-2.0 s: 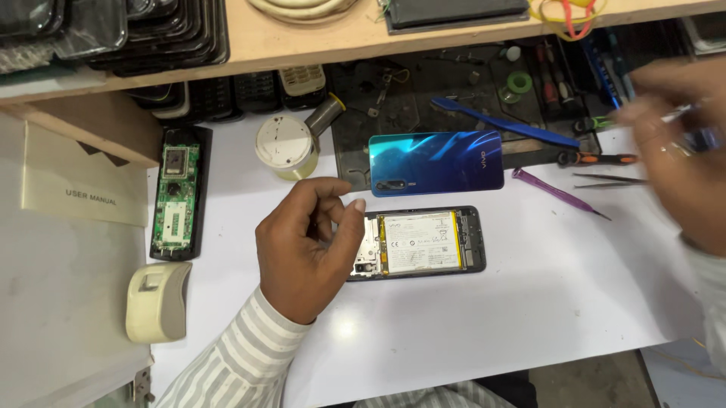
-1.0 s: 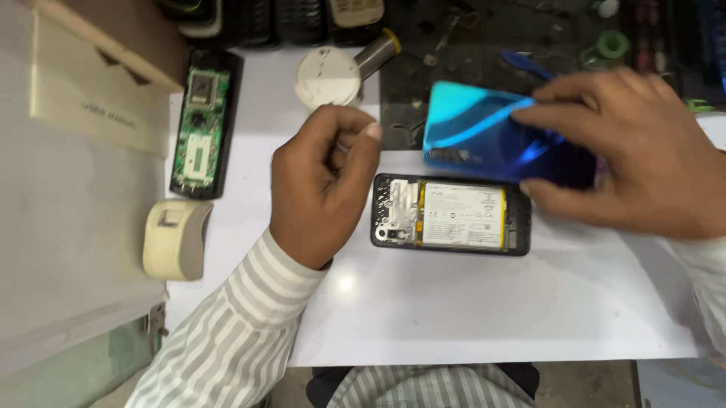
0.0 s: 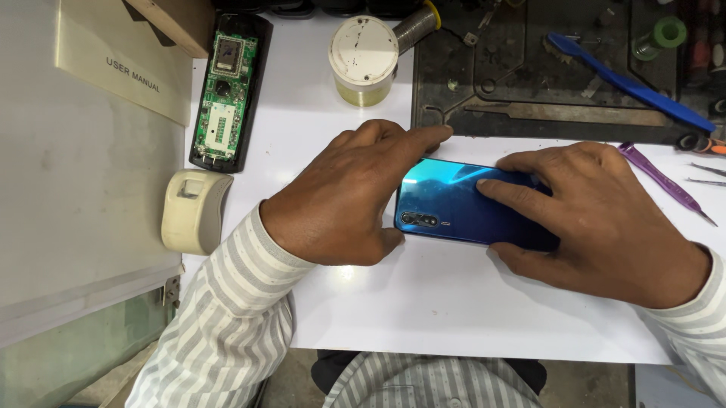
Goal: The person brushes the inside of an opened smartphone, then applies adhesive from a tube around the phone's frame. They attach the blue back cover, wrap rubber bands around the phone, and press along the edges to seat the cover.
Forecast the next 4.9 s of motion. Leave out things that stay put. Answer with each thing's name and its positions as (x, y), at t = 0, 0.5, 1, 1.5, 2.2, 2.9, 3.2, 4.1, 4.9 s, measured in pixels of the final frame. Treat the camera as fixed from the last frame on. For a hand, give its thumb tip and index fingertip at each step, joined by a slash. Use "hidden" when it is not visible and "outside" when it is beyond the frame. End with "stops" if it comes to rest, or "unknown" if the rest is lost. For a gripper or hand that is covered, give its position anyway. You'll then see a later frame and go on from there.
blue phone back cover: (476, 204) (475, 204) (467, 202) (469, 202) (471, 203) (479, 204) (479, 204) (477, 205) (544, 161)
left hand: (392, 238)/(440, 127) (394, 232)/(435, 137) (395, 204)/(421, 155) (394, 199)/(418, 152) (396, 204)/(421, 159) (397, 206)/(424, 162) (398, 204)/(429, 163) (423, 204)/(431, 161) (462, 131)/(451, 136)
right hand: (503, 256)/(487, 190) (506, 258)/(488, 193) (473, 276)/(450, 222) (475, 278)/(453, 227) (477, 274)/(462, 219) (513, 263)/(513, 175) (512, 263)/(514, 174) (508, 263)/(488, 217) (536, 230)/(573, 147)

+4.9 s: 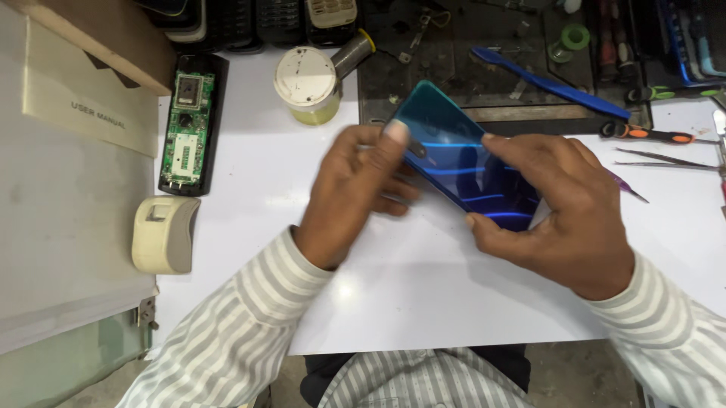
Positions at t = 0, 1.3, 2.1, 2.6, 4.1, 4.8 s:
blue phone back cover: (463, 156) (448, 217) (439, 244) (433, 258) (438, 141) (418, 145)
left hand: (395, 138)/(394, 144) (412, 153)/(429, 174) (437, 173)/(442, 184) (438, 178)/(441, 188) (442, 200)/(432, 172) (408, 152)/(416, 143)
right hand: (477, 221)/(492, 142) (479, 195)/(455, 191) (469, 209)/(447, 223) (473, 190)/(468, 219) (476, 166)/(462, 197) (456, 189)/(439, 194)

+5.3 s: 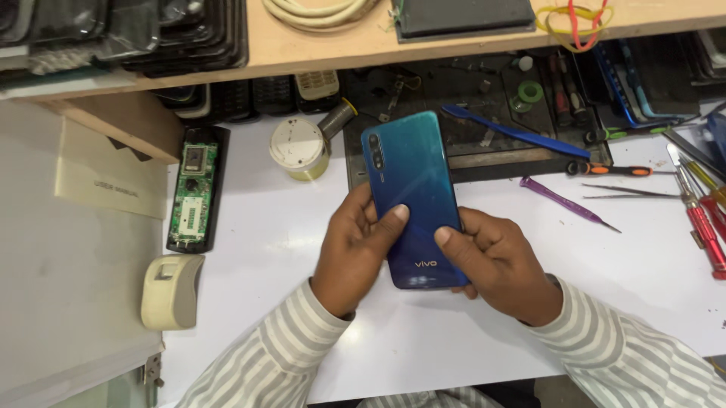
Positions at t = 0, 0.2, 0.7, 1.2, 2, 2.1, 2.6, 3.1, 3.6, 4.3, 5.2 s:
blue phone back cover: (415, 201) (406, 211) (371, 245) (368, 248) (368, 248) (368, 248) (362, 253) (373, 268) (346, 249) (405, 286) (487, 267)
black smartphone body: hidden hidden (378, 244) (375, 248) (375, 248) (376, 248) (374, 251) (391, 269) (370, 254) (413, 289) (488, 285)
yellow rubber band: (573, 20) (573, 20) (573, 20) (573, 20) outside outside (594, 83) (454, 225) (512, 217) (511, 243) (487, 285)
red rubber band: (585, 23) (585, 23) (585, 23) (585, 23) outside outside outside stops
left hand: (402, 210)/(403, 180) (417, 216)/(407, 185) (394, 240)/(400, 206) (388, 248)/(403, 210) (388, 247)/(403, 209) (388, 247)/(403, 209) (385, 257)/(408, 190) (391, 299)/(448, 213) (370, 280)/(412, 227) (407, 313)/(458, 277) (469, 303)/(459, 279)
right hand: (442, 236)/(425, 241) (431, 262)/(455, 267) (397, 329)/(404, 298) (594, 58)/(611, 31) outside outside (665, 48)/(642, 70) (476, 216)/(470, 232) (669, 185)/(695, 226) (509, 285)/(495, 202) (494, 319)/(478, 258)

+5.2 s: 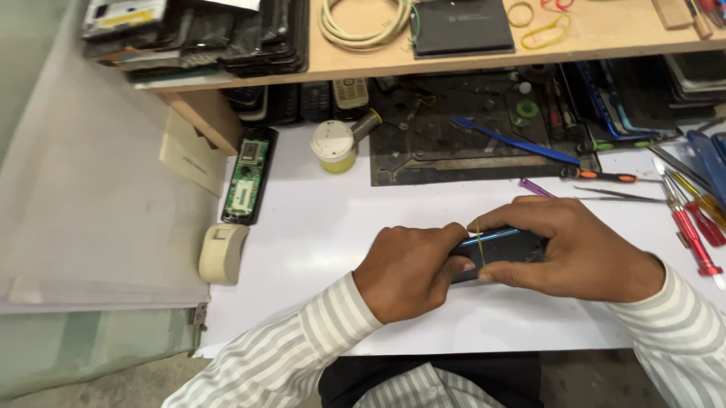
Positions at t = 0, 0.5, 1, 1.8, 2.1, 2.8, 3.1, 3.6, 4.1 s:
black smartphone body: (482, 254) (408, 182) (441, 203) (476, 248) (460, 220) (444, 214) (439, 214) (436, 213) (438, 200)
yellow rubber band: (481, 252) (432, 209) (450, 203) (466, 248) (450, 220) (445, 201) (435, 207) (428, 210) (431, 199)
left hand: (466, 268)/(459, 250) (392, 175)/(393, 152) (420, 207)/(419, 192) (424, 254)/(458, 213) (427, 226)/(438, 183) (420, 215)/(417, 176) (416, 210)/(408, 185) (414, 208)/(401, 194) (414, 205)/(403, 192)
right hand: (485, 280)/(474, 230) (518, 282)/(521, 307) (583, 235)/(538, 182) (460, 276)/(458, 244) (476, 244)/(485, 215) (490, 196)/(482, 212) (469, 221)/(465, 240) (458, 230)/(460, 254) (470, 208)/(461, 233)

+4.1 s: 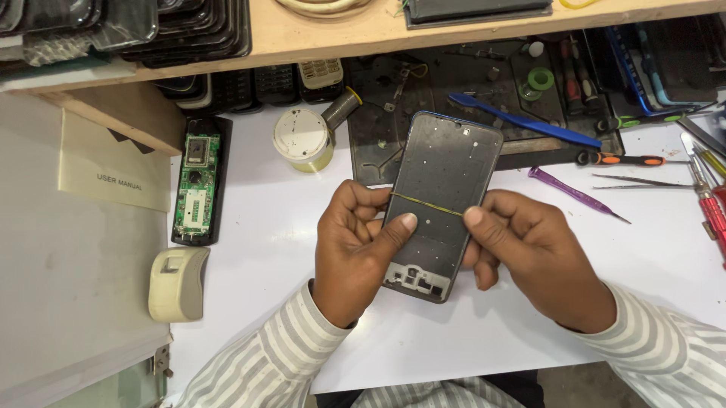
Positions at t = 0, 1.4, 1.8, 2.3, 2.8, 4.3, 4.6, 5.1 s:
black smartphone body: (438, 206) (424, 205) (417, 198) (416, 196) (411, 184) (453, 235) (431, 207) (408, 188)
yellow rubber band: (429, 205) (423, 201) (417, 197) (415, 195) (410, 185) (451, 237) (425, 210) (408, 188)
yellow rubber band: (416, 70) (416, 70) (422, 85) (429, 104) (436, 123) (511, 147) (431, 171) (399, 176)
left hand: (409, 216)/(395, 197) (404, 222)/(408, 200) (397, 218)/(401, 189) (397, 215)/(406, 190) (395, 207)/(408, 177) (424, 240)/(439, 214) (407, 221)/(412, 195) (390, 208)/(389, 187)
right hand: (477, 216)/(465, 242) (472, 132)/(470, 110) (429, 79)/(426, 62) (424, 79)/(423, 65) (460, 124)/(462, 140) (509, 167)/(481, 136) (430, 227)/(419, 203) (437, 250)/(426, 235)

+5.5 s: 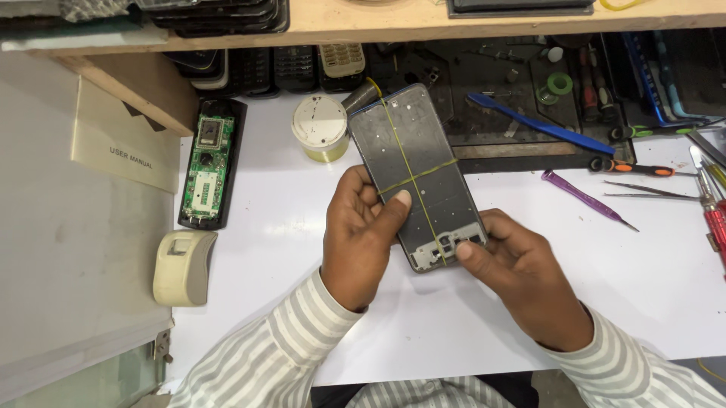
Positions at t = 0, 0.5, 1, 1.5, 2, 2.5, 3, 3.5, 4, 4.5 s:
blue phone back cover: hidden hidden hidden (401, 229) (425, 252) (423, 237) (435, 215) (436, 219) (441, 220) (447, 239)
black smartphone body: (416, 178) (427, 195) (438, 189) hidden hidden hidden hidden hidden hidden hidden
yellow rubber band: (417, 177) (423, 184) (438, 186) (404, 226) (419, 250) (422, 231) (436, 207) (437, 210) (447, 214) (442, 231)
yellow rubber band: (412, 177) (426, 194) (440, 182) (400, 222) (415, 254) (417, 241) (426, 218) (431, 220) (435, 224) (444, 238)
left hand: (403, 196)/(399, 174) (408, 200)/(404, 181) (415, 203)/(416, 179) (357, 169)/(424, 156) (346, 167)/(395, 148) (369, 171)/(394, 178) (400, 183)/(422, 187) (402, 184)/(426, 190) (419, 201)/(424, 178) (407, 192)/(399, 159)
right hand: (462, 248)/(448, 225) (462, 275)/(479, 211) (473, 273)/(486, 213) (443, 329)/(464, 260) (475, 298)/(456, 297) (481, 285)/(458, 283) (450, 315)/(494, 227) (462, 310)/(492, 233) (497, 289)/(492, 235) (520, 291)/(505, 244)

